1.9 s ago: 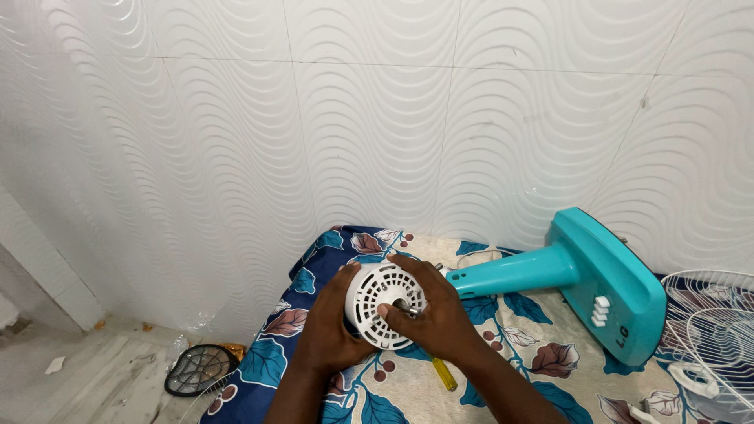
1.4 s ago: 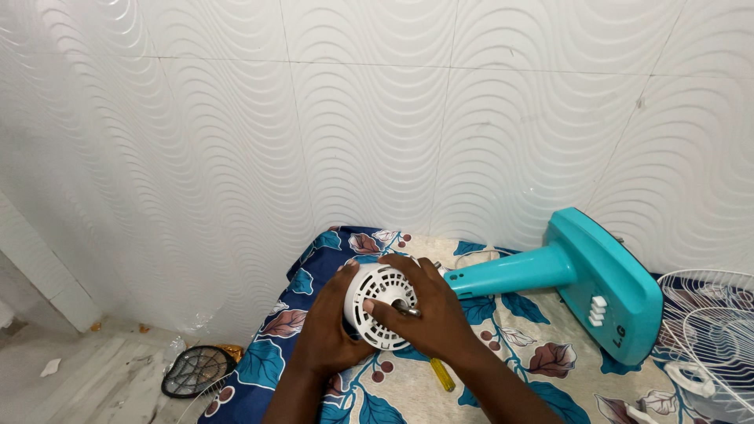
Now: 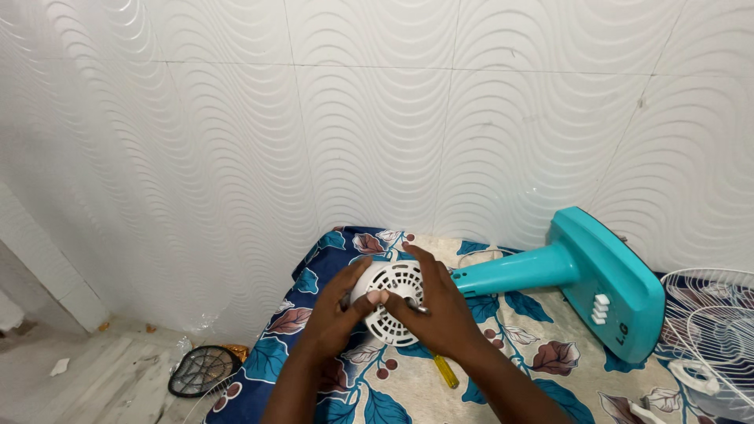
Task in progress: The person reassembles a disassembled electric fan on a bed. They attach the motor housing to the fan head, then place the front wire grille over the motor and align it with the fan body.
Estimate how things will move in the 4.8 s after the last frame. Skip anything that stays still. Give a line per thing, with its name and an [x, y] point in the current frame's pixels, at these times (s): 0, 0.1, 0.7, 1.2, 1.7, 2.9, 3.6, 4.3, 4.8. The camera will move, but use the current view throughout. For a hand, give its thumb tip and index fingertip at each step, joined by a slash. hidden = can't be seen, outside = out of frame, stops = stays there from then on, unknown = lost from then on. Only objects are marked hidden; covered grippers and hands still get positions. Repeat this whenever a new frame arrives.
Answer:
white fan motor housing: [394, 303] [396, 302] [393, 304] [391, 304] [390, 302] [386, 299] [386, 296] [388, 295] [388, 280]
left hand: [378, 296]/[370, 263] [378, 289]/[374, 258] [366, 283]/[370, 257] [366, 284]/[372, 258] [363, 282]/[372, 259] [358, 276]/[370, 255] [357, 272]/[372, 255] [360, 269]/[377, 253] [356, 257]/[366, 249]
right hand: [381, 296]/[408, 242] [387, 307]/[422, 248] [415, 306]/[445, 271] [425, 281]/[418, 292] [424, 274]/[416, 266] [419, 271]/[406, 264] [419, 268]/[409, 261] [420, 269]/[413, 261] [407, 302]/[418, 259]

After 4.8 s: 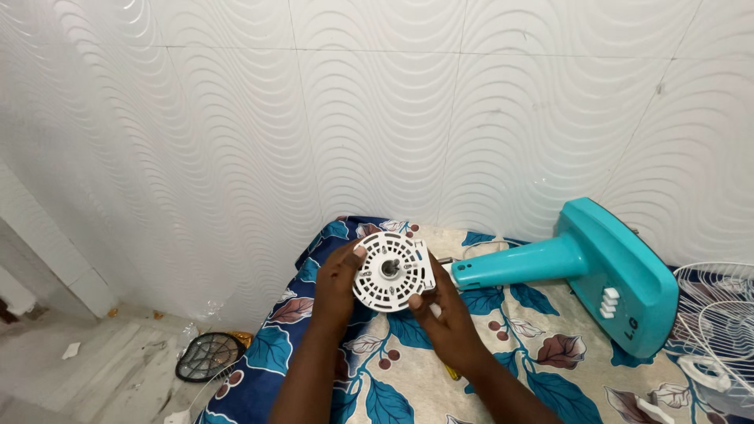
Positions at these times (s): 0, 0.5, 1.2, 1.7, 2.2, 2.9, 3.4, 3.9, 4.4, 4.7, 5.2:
white fan motor housing: [391, 273] [397, 268] [407, 272] [399, 270] [381, 272] [383, 271] [381, 270] [381, 269] [372, 267] stops
left hand: [359, 249]/[370, 242] [418, 309]/[364, 247] [414, 306]/[367, 247] [405, 300]/[367, 247] [410, 303]/[346, 246] [415, 301]/[352, 247] [413, 303]/[352, 246] [416, 300]/[352, 245] [409, 294]/[350, 244] stops
right hand: [410, 296]/[422, 252] [421, 293]/[430, 261] [390, 289]/[416, 263] [382, 289]/[411, 262] [411, 299]/[420, 278] [422, 287]/[412, 291] [417, 283]/[410, 278] [433, 287]/[426, 288] [503, 273]/[518, 284] [499, 266]/[507, 266] [505, 261]/[512, 255]

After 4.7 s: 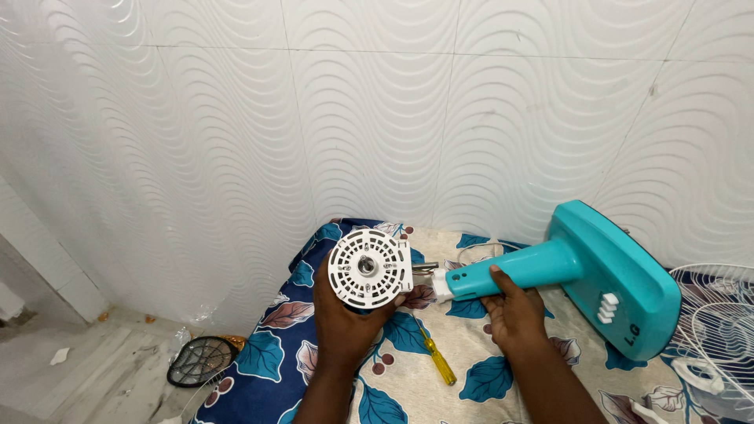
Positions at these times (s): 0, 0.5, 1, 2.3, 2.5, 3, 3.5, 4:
teal fan base with neck: [595, 271] [605, 270] [608, 270] [607, 259] [606, 259] [610, 261] [618, 265] [610, 260]
right hand: [495, 268]/[503, 268] [502, 263]/[508, 257] [485, 274]/[486, 258] stops

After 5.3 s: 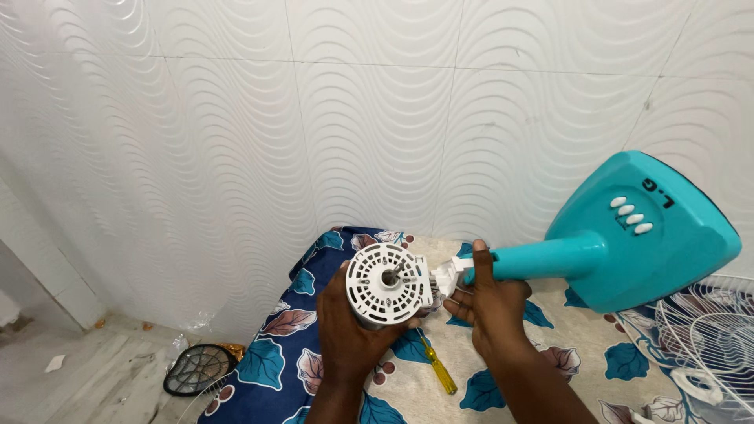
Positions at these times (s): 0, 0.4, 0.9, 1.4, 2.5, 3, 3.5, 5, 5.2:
white fan motor housing: [384, 286] [385, 281] [395, 279] [398, 279] [395, 272] [392, 270] [385, 273] stops
teal fan base with neck: [615, 240] [607, 244] [603, 260] [587, 252] stops
white wire fan grille: [716, 345] [716, 345] [716, 345] [716, 345] [716, 345] [716, 345] [716, 345] outside outside
left hand: [421, 323]/[351, 265] [413, 318]/[338, 259] [406, 314]/[353, 259] [408, 314]/[374, 266] [403, 288]/[366, 249] [413, 291]/[378, 253] [545, 318]/[539, 296] [691, 338]/[653, 325] [697, 344]/[659, 337]
right hand: [476, 244]/[469, 265] [461, 247]/[458, 264] [462, 259]/[461, 269] [458, 272]/[453, 281] [413, 336]/[436, 283] [430, 322]/[442, 290] [549, 317]/[536, 325] outside outside

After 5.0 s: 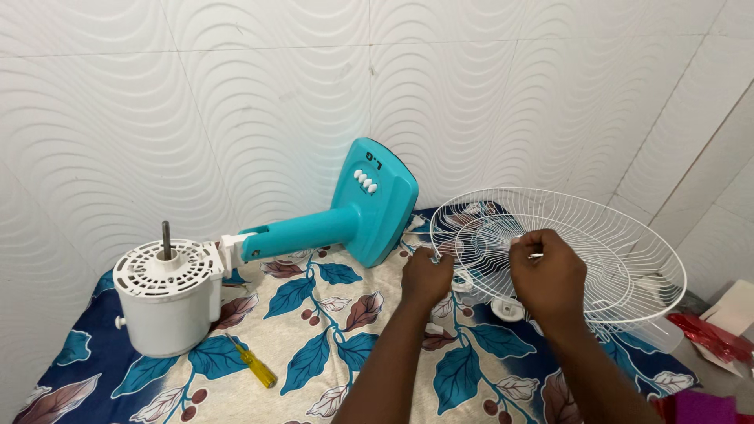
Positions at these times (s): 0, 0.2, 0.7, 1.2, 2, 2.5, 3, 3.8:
white wire fan grille: [554, 253] [555, 256] [559, 251] [558, 242] [416, 208] [260, 222] [116, 257] [52, 293]
left hand: [449, 258]/[432, 257] [452, 261]/[437, 264] [453, 249]/[455, 248] [426, 225]/[430, 209] [261, 188]/[263, 162] [83, 202]/[98, 182] outside outside
right hand: [515, 242]/[523, 243] [531, 253]/[540, 257] [526, 263]/[539, 273] [591, 249]/[644, 225] [547, 208]/[584, 192] [425, 198]/[463, 171] [330, 207]/[362, 168] [288, 226]/[308, 195]

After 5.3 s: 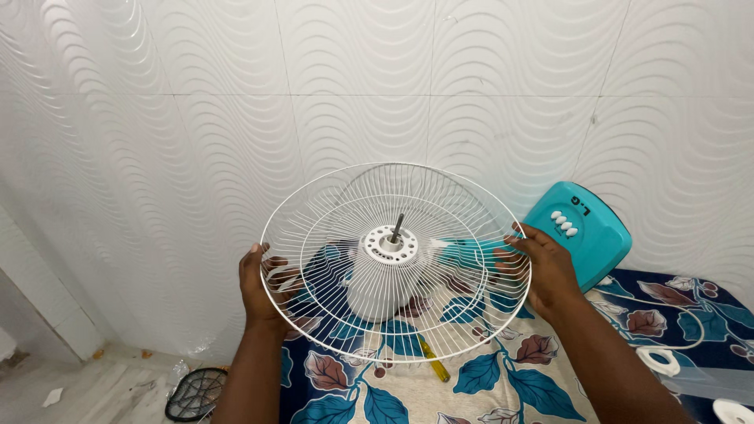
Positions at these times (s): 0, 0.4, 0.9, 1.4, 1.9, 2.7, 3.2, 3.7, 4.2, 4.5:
left hand: [256, 247]/[267, 246] [259, 248]/[270, 237] [257, 253]/[266, 240] [254, 252]/[263, 245] [251, 250]/[270, 231] [252, 242]/[282, 228] [255, 225]/[297, 217] [238, 232]/[297, 230] [229, 259]/[287, 244] [242, 251]/[288, 237]
right hand: [513, 240]/[512, 228] [514, 241]/[511, 227] [509, 241]/[509, 227] [509, 242]/[508, 230] [531, 232]/[496, 255] [532, 251]/[514, 269] [547, 224]/[523, 237] [529, 252]/[518, 234] [511, 278]/[535, 257] [530, 275]/[518, 268]

